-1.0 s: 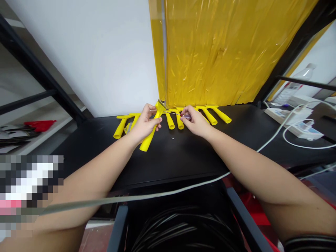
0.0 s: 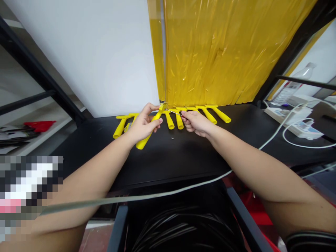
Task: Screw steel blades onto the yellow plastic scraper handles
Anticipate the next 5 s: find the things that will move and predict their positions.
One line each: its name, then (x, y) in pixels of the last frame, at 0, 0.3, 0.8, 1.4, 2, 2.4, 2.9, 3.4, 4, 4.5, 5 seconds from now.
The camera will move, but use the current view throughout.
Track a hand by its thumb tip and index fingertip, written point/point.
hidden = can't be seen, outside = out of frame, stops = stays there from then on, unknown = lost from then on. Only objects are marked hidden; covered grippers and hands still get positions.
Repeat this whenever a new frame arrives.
yellow scraper with fitted blade: (151, 127) (150, 127) (144, 115) (146, 127) (157, 143) (158, 144) (159, 141) (158, 137) (158, 136) (157, 130) (155, 127)
small thin screwdriver: (180, 114) (178, 114) (173, 122) (171, 137) (181, 121) (181, 121) (182, 111) (181, 118) stops
left hand: (164, 122)/(155, 113) (163, 120)/(155, 111) (155, 112)/(145, 100) (156, 118)/(152, 112) (174, 135)/(170, 128) (175, 136)/(172, 128) (173, 130)/(168, 122) (168, 125)/(162, 117) (169, 125)/(162, 117) (168, 127)/(162, 117) (164, 125)/(161, 115)
right hand: (179, 110)/(185, 120) (176, 114)/(186, 123) (176, 126)/(176, 130) (174, 139)/(174, 142) (175, 123)/(175, 123) (174, 124)/(177, 122) (179, 118)/(183, 114) (181, 120)/(181, 120) (180, 120)/(180, 120) (179, 118)/(179, 121) (179, 122)/(184, 118)

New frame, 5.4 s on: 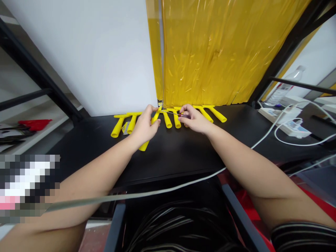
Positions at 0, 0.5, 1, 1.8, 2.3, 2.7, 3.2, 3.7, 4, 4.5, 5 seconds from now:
yellow scraper with fitted blade: (152, 125) (148, 130) (153, 131) (152, 133) (151, 134) (149, 134) (155, 133) (147, 123) (146, 123) (147, 122) (153, 122)
small thin screwdriver: (178, 114) (178, 112) (179, 112) (179, 110) (178, 112) (177, 112) (178, 112) (192, 103) hidden hidden hidden
left hand: (162, 124)/(159, 114) (162, 122)/(159, 113) (164, 121)/(161, 111) (164, 120)/(162, 111) (165, 119)/(162, 112) (164, 120)/(162, 112) (165, 122)/(166, 108) (151, 111)/(140, 104) (153, 118)/(146, 108) (154, 120)/(151, 112) (159, 119)/(155, 114)
right hand: (176, 117)/(181, 115) (177, 113)/(181, 119) (180, 110)/(183, 116) (180, 110)/(187, 117) (177, 113)/(186, 120) (176, 113)/(181, 119) (178, 112)/(181, 117) (190, 110)/(190, 106) (172, 126)/(168, 122) (171, 127)/(167, 125) (170, 128)/(167, 125)

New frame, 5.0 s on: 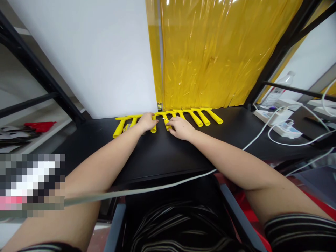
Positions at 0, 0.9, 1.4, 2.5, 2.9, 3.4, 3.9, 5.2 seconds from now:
yellow plastic scraper handle: (134, 121) (134, 121) (134, 121) (134, 111) (174, 122) (188, 118) (187, 120) (187, 143)
small thin screwdriver: hidden hidden hidden (188, 102) hidden hidden hidden (177, 132)
steel scraper blade: hidden hidden hidden (143, 129) (143, 129) (143, 129) (141, 136) (143, 142)
yellow plastic clamp plate: hidden hidden hidden (140, 129) (140, 130) (139, 133) (138, 135) (142, 139)
left hand: (159, 121)/(155, 116) (158, 127)/(162, 122) (156, 123)/(160, 119) (136, 111)/(132, 109) (174, 123)/(170, 123) (145, 127)/(146, 125) (142, 136)/(146, 130) (142, 139)/(144, 137)
right hand: (169, 129)/(166, 127) (169, 130)/(166, 127) (169, 131)/(165, 126) (184, 112)/(181, 110) (169, 116)/(170, 121) (179, 111)/(183, 116) (177, 116)/(183, 120) (183, 150)/(183, 143)

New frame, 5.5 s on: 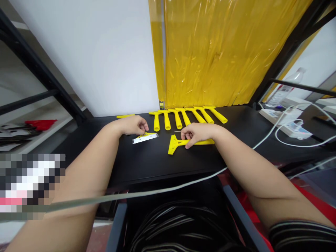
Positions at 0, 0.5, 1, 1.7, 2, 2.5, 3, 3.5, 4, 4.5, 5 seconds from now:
yellow plastic scraper handle: (190, 142) (190, 142) (190, 143) (188, 141) (186, 134) (186, 130) (186, 129) (184, 132) (184, 131) stops
small thin screwdriver: (180, 131) (180, 131) (180, 131) (179, 129) (180, 122) hidden hidden hidden hidden hidden hidden
steel scraper blade: (145, 139) (144, 138) (144, 138) (149, 132) (158, 120) (159, 120) (159, 123) (163, 131) (161, 130) (165, 124) (165, 124)
left hand: (143, 136)/(147, 132) (142, 133)/(146, 130) (143, 134)/(145, 132) (151, 135)/(147, 134) (159, 122)/(156, 123) (158, 127)/(161, 113) (157, 123)/(158, 114) (167, 127)/(168, 120) (168, 124)/(169, 123) (167, 128)/(170, 119) (168, 128)/(171, 119)
right hand: (186, 150)/(185, 142) (186, 150)/(187, 142) (186, 150)/(187, 142) (185, 147)/(186, 140) (181, 139)/(183, 132) (181, 134)/(184, 128) (181, 135)/(184, 128) (179, 138)/(181, 131) (177, 136)/(181, 130) stops

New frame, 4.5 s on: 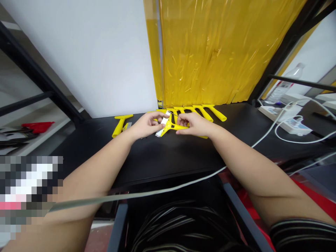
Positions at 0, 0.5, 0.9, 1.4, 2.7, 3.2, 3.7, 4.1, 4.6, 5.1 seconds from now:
yellow plastic clamp plate: (140, 135) (140, 135) (140, 135) (140, 135) (143, 131) (141, 117) (162, 124) (164, 124) (163, 124) (163, 119)
left hand: (166, 128)/(169, 119) (167, 128)/(170, 119) (168, 128)/(170, 121) (142, 133)/(145, 130) (140, 135)/(144, 130) (140, 122)/(144, 114) (163, 127)/(162, 116) (166, 129)/(166, 115) (166, 128)/(163, 117) (168, 124)/(164, 114)

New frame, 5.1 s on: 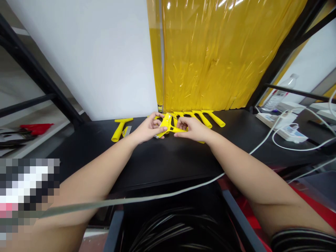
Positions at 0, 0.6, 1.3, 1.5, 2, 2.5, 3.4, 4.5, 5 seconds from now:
yellow plastic scraper handle: (182, 132) (180, 133) (172, 151) (160, 143) (159, 137) (161, 135) stops
small thin screwdriver: hidden hidden (177, 110) (181, 111) (183, 112) (183, 115) (185, 112) hidden hidden
yellow plastic clamp plate: (165, 125) (164, 122) (166, 126) (168, 122) (173, 124) (176, 129) (180, 131) (178, 129) (178, 129)
left hand: (168, 129)/(164, 119) (170, 129)/(165, 119) (172, 132)/(165, 121) (171, 126)/(162, 116) (170, 133)/(173, 120) (170, 135)/(177, 127) (169, 136)/(181, 134) (168, 137)/(180, 133) (168, 136)/(179, 132)
right hand: (174, 137)/(180, 130) (172, 136)/(178, 130) (171, 124)/(175, 121) (172, 122)/(181, 122) (176, 124)/(180, 121) (177, 123)/(181, 120) (182, 124)/(185, 120) (178, 125)/(185, 120) (179, 125)/(185, 121)

